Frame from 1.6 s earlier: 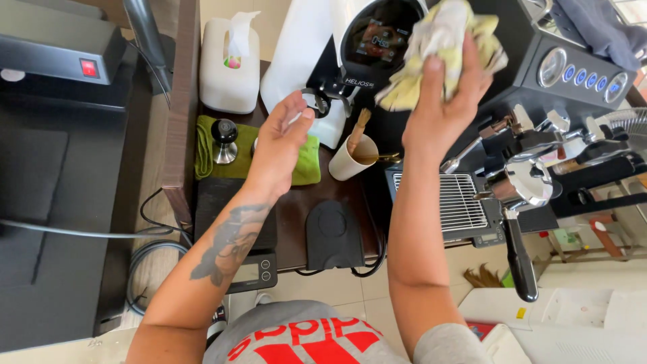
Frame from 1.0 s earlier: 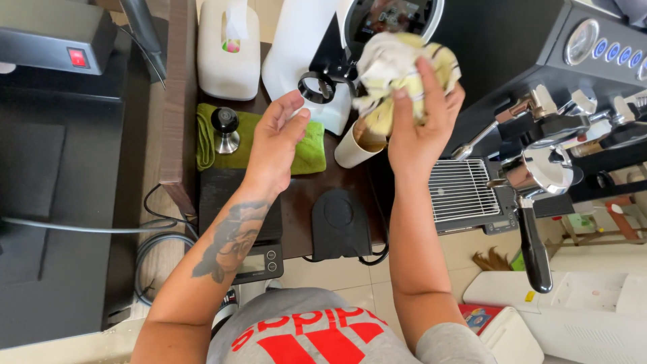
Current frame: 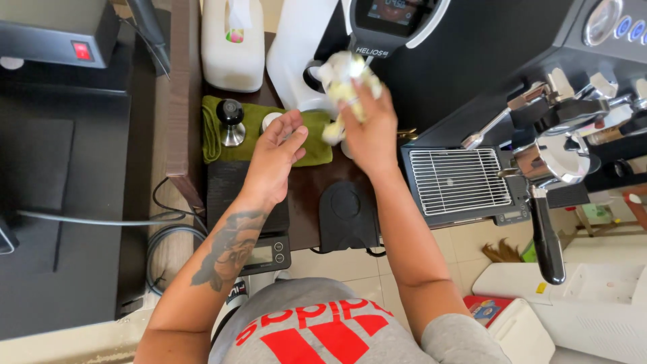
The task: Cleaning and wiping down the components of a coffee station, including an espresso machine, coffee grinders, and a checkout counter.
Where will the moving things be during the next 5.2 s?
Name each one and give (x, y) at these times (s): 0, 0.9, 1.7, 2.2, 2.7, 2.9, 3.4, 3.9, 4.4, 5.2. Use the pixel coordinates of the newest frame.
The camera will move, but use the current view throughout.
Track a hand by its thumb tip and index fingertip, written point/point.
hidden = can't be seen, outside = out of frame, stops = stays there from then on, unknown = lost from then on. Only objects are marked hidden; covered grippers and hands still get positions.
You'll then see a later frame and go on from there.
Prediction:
yellow and white striped cloth: (348, 89) (376, 40) (295, 19) (299, 42) (288, 91) (288, 119) (393, 52) (463, 56) (435, 88) (472, 64)
left hand: (302, 132)/(300, 116) (305, 136)/(305, 118) (296, 142)/(298, 123) (300, 147)/(300, 129) (283, 142)/(283, 131) (252, 119)/(265, 110) (308, 115)/(318, 101) (373, 138)/(374, 118) (388, 130)/(388, 111) (410, 126)/(412, 96)
right hand: (341, 112)/(347, 83) (383, 58)/(402, 18) outside (293, 68)/(295, 62) (299, 115)/(290, 107) (298, 134)/(288, 110) (375, 91)/(387, 44) (468, 88)/(463, 79) (448, 105)/(450, 96) (458, 97)/(465, 89)

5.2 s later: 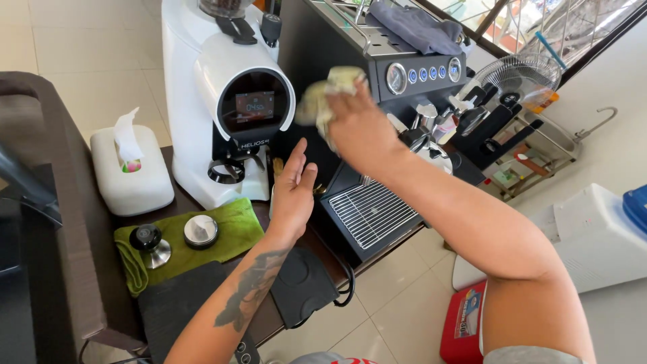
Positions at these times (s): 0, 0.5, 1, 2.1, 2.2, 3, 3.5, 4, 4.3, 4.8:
yellow and white striped cloth: (332, 99) (335, 58) (328, 100) (340, 197) (358, 209) (359, 204) (373, 209) (316, 233) (281, 248) (272, 259)
left hand: (314, 165)/(304, 140) (306, 169)/(297, 148) (291, 173)/(281, 153) (292, 192)/(282, 169) (295, 197)/(284, 173) (345, 224)/(339, 199) (335, 227)/(333, 203) (323, 288)/(304, 257) (290, 286)/(263, 262) (277, 292)/(244, 269)
right hand: (335, 129)/(339, 119) (334, 117)/(337, 103) (339, 132)/(339, 123) (358, 210)/(351, 206) (375, 226)/(370, 224) (383, 222)/(372, 212) (392, 228)/(371, 205) (335, 240)/(314, 221) (299, 260)/(279, 239) (296, 261)/(271, 257)

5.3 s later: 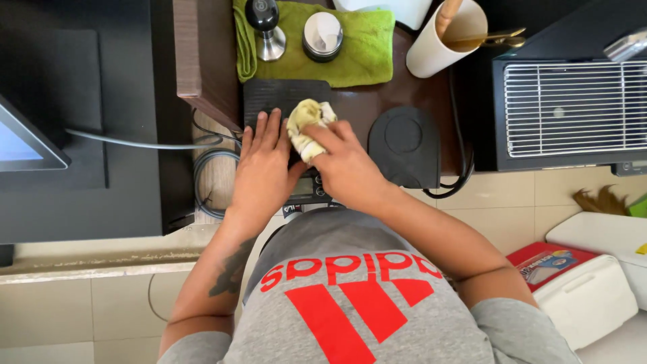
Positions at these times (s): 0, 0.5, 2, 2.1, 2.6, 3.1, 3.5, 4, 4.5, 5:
yellow and white striped cloth: (309, 127) (276, 97) (333, 137) (330, 140) (324, 141) (221, 96) (223, 68) (188, 14) outside outside
left hand: (308, 164)/(283, 121) (310, 163)/(283, 125) (291, 213)/(251, 171) (293, 214)/(250, 172) (260, 209)/(216, 181) (167, 111)/(150, 81) (164, 113)/(144, 76) (157, 110)/(127, 71) (150, 112)/(127, 74) (174, 133)/(127, 93)
right hand: (330, 159)/(304, 136) (310, 116)/(271, 91) (344, 156)/(324, 132) (342, 157)/(321, 130) (338, 151)/(310, 126) (221, 105)/(211, 75) (224, 77)/(211, 48) (180, 48)/outside outside outside

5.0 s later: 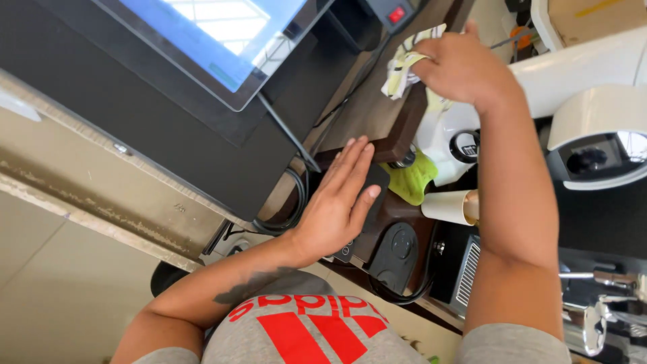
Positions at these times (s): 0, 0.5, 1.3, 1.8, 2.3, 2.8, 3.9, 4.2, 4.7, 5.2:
yellow and white striped cloth: (414, 65) (382, 81) (445, 80) (364, 250) (326, 189) (345, 206) (351, 237) (317, 239) (305, 247) (274, 255)
left hand: (374, 188)/(366, 144) (366, 194)/(343, 137) (394, 182)/(383, 136) (343, 250)/(334, 204) (297, 213)/(291, 181) (281, 243)/(280, 216) (279, 254)/(288, 225) (282, 254)/(290, 226) (273, 270)/(282, 249) (254, 255)/(266, 242)
right hand: (417, 73)/(410, 67) (382, 99)/(375, 88) (434, 97)/(433, 71) (365, 255)/(377, 235) (313, 214)/(311, 197) (344, 210)/(350, 182) (357, 237)/(369, 217) (327, 247)/(331, 225) (315, 289)/(311, 263) (287, 285)/(275, 258)

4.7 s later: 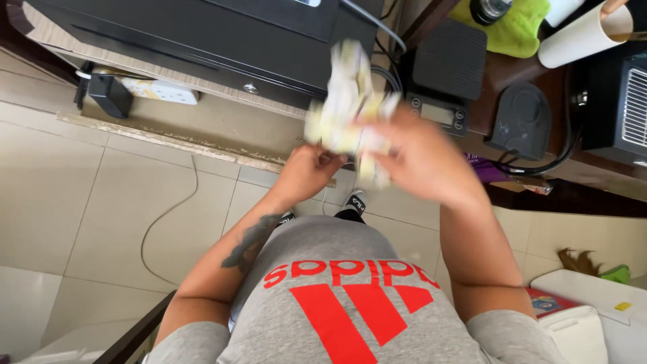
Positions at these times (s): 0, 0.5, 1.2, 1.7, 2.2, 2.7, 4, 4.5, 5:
yellow and white striped cloth: (350, 111) (332, 150) (301, 141) (321, 140) (261, 127) (377, 164) (320, 76) (345, 102) (304, 56)
left hand: (338, 169)/(341, 147) (314, 155)/(323, 143) (308, 174)/(299, 145) (305, 172)/(306, 141) (234, 150)/(227, 115) (241, 156)/(249, 128) (249, 152)/(253, 133) (278, 133)/(279, 102) (307, 82)/(304, 36)
right hand: (374, 154)/(361, 125) (352, 172)/(332, 147) (322, 181)/(302, 159) (330, 162)/(323, 137) (278, 142)/(256, 121) (384, 181)/(366, 162) (364, 105)/(352, 71) (347, 150)/(335, 119) (353, 87)/(338, 54)

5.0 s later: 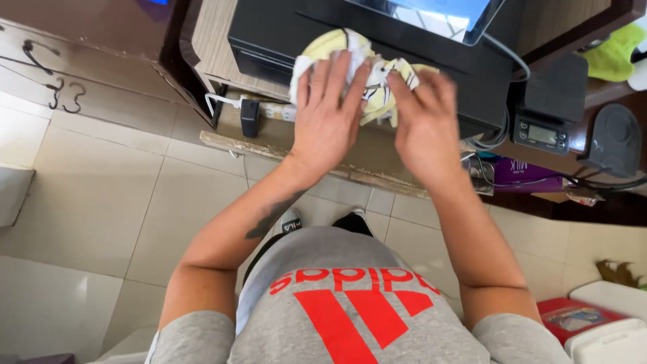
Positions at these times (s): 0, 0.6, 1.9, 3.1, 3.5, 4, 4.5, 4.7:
yellow and white striped cloth: (359, 79) (286, 50) (514, 103) (505, 49) (471, 64) outside (454, 28) (453, 11)
left hand: (359, 103)/(361, 62) (274, 58)/(263, 14) (409, 149)/(418, 127) (417, 152)/(422, 129) (422, 159)/(428, 135) (424, 169)/(434, 145) stops
right hand: (403, 106)/(392, 77) (319, 78)/(296, 34) (525, 128)/(526, 88) (482, 67)/(469, 55) (489, 85)/(478, 53) (462, 19)/outside (473, 60)/(459, 19) (476, 44)/(465, 0)

